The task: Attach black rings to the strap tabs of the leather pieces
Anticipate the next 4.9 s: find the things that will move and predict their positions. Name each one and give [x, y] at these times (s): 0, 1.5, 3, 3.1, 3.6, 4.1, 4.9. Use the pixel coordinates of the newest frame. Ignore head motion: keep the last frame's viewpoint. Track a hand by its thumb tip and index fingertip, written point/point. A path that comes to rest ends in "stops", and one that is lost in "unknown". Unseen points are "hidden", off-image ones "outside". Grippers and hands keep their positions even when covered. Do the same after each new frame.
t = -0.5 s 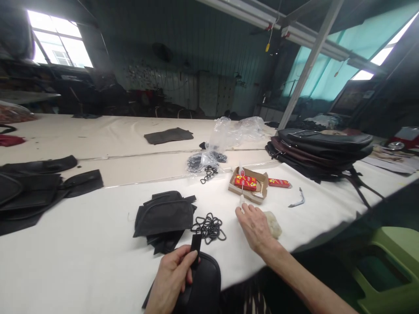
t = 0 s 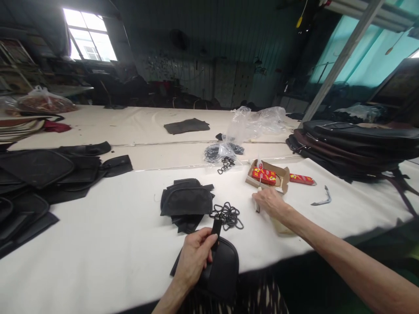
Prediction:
black leather piece with strap tab: [216, 266] [220, 277] [215, 282] [216, 284] [219, 281] [219, 280] [210, 256]
white-handled awl: [258, 201] [226, 224] [224, 263] [224, 267] [235, 256] [236, 248] outside
left hand: [217, 233]/[219, 243] [216, 247]/[217, 258] [214, 246]/[218, 255] [213, 250]/[218, 240] [215, 250]/[222, 251] [211, 250]/[210, 246] [214, 257]/[218, 267]
right hand: [252, 199]/[256, 196] [224, 219]/[222, 221] [220, 254]/[214, 258] [222, 257]/[216, 263] [224, 246]/[227, 242] [224, 241]/[229, 239] [219, 300]/outside

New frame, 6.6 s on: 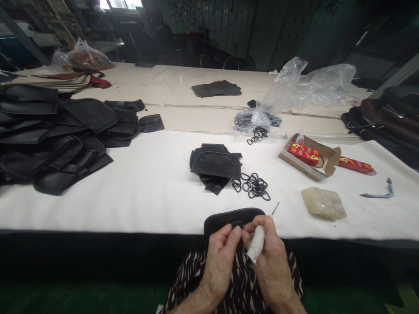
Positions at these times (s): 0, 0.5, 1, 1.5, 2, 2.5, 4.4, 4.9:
white-handled awl: [257, 243] [255, 242] [255, 244] [259, 242] [259, 247] [260, 252] [418, 258] [394, 235]
right hand: [246, 230]/[250, 231] [244, 229]/[249, 231] [245, 228]/[246, 229] [246, 228]/[250, 230] [247, 232]/[251, 236] [249, 234]/[249, 238] [373, 220]/[365, 229] [362, 208]/[357, 219]

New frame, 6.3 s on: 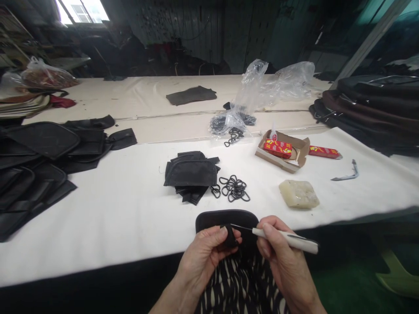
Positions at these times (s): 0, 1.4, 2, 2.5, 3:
white-handled awl: [287, 239] [291, 252] [293, 273] [253, 272] [254, 271]
left hand: [231, 228]/[236, 232] [228, 227]/[230, 236] [228, 228]/[231, 235] [228, 228]/[226, 235] [227, 228]/[227, 236]
right hand: [265, 222]/[261, 235] [265, 238]/[269, 253] [259, 248]/[258, 241] [236, 255]/[230, 243] [236, 249]/[231, 241]

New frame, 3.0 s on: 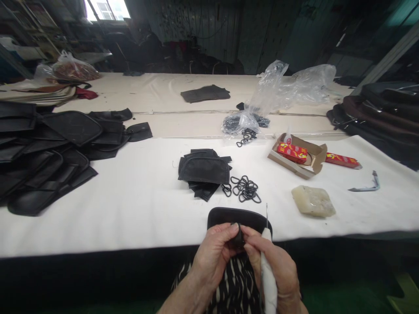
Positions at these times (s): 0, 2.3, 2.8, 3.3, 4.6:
black leather piece with strap tab: [240, 220] outside stops
black leather piece with strap tab: [204, 169] [204, 169] [205, 169] [184, 193] [211, 236]
white-handled awl: [268, 270] hidden hidden [273, 255] [252, 218]
left hand: [240, 225]/[239, 233] [171, 201]/[174, 199] [205, 180]/[208, 175] [168, 190]/[171, 176] [205, 224]/[214, 221]

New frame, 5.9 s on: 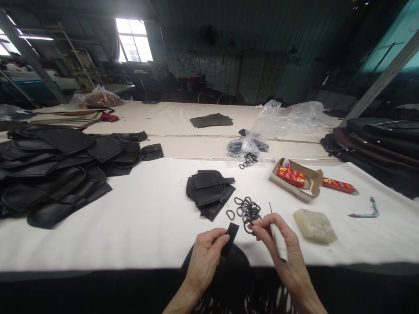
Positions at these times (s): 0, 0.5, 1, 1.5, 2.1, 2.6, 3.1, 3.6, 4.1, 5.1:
black leather piece with strap tab: [226, 270] [226, 270] [227, 273] [228, 272] [228, 272] [227, 272] [228, 272] [229, 270] [220, 249] [225, 234]
white-handled awl: [278, 240] [262, 236] [262, 232] [263, 236] [261, 242] [260, 258] [254, 255] [252, 252] [256, 266] [249, 283]
black D-ring: [249, 228] [240, 227] [239, 232] [241, 240] [236, 242] [231, 244] [230, 244] [229, 242] hidden hidden
left hand: [229, 234]/[231, 242] [229, 238]/[233, 243] [230, 241]/[236, 250] [231, 245]/[238, 253] [228, 243]/[234, 251] [228, 238]/[234, 241] [228, 242]/[233, 241] [229, 240]/[234, 242] [218, 240]/[233, 262] [228, 243]/[227, 252]
right hand: [255, 224]/[258, 229] [245, 223]/[249, 231] [243, 228]/[249, 231] [244, 237]/[250, 238] [240, 240]/[248, 243] [240, 241]/[243, 243] [238, 239]/[242, 240] [239, 236]/[242, 239] [242, 245]/[244, 243] [234, 262]/[235, 259]

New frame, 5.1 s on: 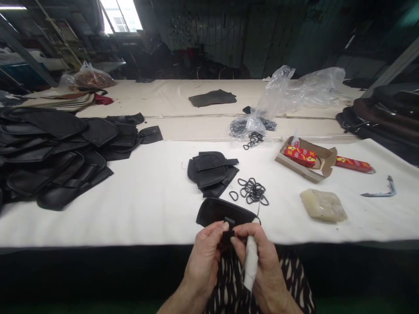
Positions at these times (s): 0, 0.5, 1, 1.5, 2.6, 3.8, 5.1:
black leather piece with strap tab: [227, 215] [225, 215] [226, 219] [226, 219] [228, 234] [221, 238] [221, 237]
white-handled awl: [251, 260] [257, 243] [256, 245] [251, 250] [260, 275] [254, 245] [257, 256]
black D-ring: hidden hidden hidden hidden [233, 261] [225, 272] [224, 267]
left hand: [229, 223]/[229, 231] [225, 227]/[223, 224] [238, 232]/[238, 235] [234, 229]/[235, 232] [236, 240]/[245, 247] [229, 244]/[236, 265] [227, 242]/[232, 252]
right hand: [236, 241]/[237, 238] [240, 226]/[245, 228] [240, 230]/[246, 232] [238, 233]/[241, 236] [248, 250]/[251, 260] [240, 233]/[248, 239] [243, 238]/[247, 244]

